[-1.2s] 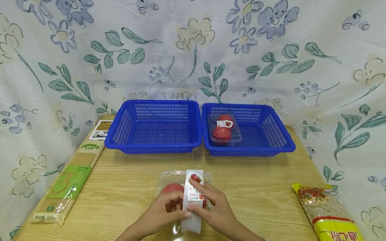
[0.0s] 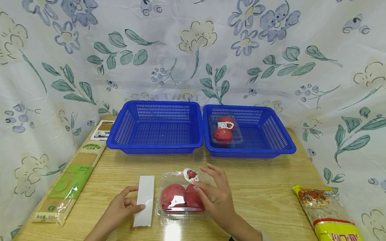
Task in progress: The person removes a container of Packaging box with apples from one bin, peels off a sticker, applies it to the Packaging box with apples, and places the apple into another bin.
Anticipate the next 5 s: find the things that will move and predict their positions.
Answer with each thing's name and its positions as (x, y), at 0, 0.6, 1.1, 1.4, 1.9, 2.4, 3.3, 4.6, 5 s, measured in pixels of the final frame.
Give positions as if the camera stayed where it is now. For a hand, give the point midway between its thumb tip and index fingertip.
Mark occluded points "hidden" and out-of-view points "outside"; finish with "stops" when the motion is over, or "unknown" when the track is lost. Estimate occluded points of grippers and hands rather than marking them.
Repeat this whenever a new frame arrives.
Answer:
fruit label sticker: (191, 176) (187, 182) (186, 183) (189, 187) (189, 188) (188, 189) stops
white sticker backing strip: (144, 201) (146, 187) stops
left hand: (138, 197) (167, 181) (180, 179) (183, 181) (187, 181) (186, 183) (183, 178) (184, 190) (181, 188)
right hand: (189, 186) (185, 193) (188, 189) (190, 191) (188, 198) (189, 198) (189, 193) (189, 191) (192, 192)

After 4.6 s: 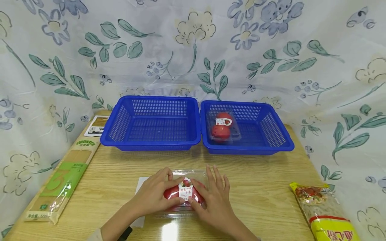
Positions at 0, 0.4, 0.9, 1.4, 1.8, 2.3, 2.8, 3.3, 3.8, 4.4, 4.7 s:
clear plastic box of apples: (180, 194) (180, 194) (180, 194) (180, 194) (183, 195) (183, 193) (189, 190) (220, 161) (246, 126) (254, 116) (259, 117)
fruit label sticker: (186, 189) (185, 190) (186, 190) (186, 190) (185, 189) (184, 190) (191, 186) (225, 158) (251, 122) (256, 112) (260, 113)
left hand: (181, 188) (178, 187) (178, 187) (159, 179) (160, 186) (161, 191) (167, 186) (180, 154) (202, 137) (208, 136) (208, 136)
right hand: (186, 190) (189, 191) (190, 210) (204, 186) (201, 183) (196, 186) (201, 189) (232, 166) (254, 131) (259, 121) (262, 122)

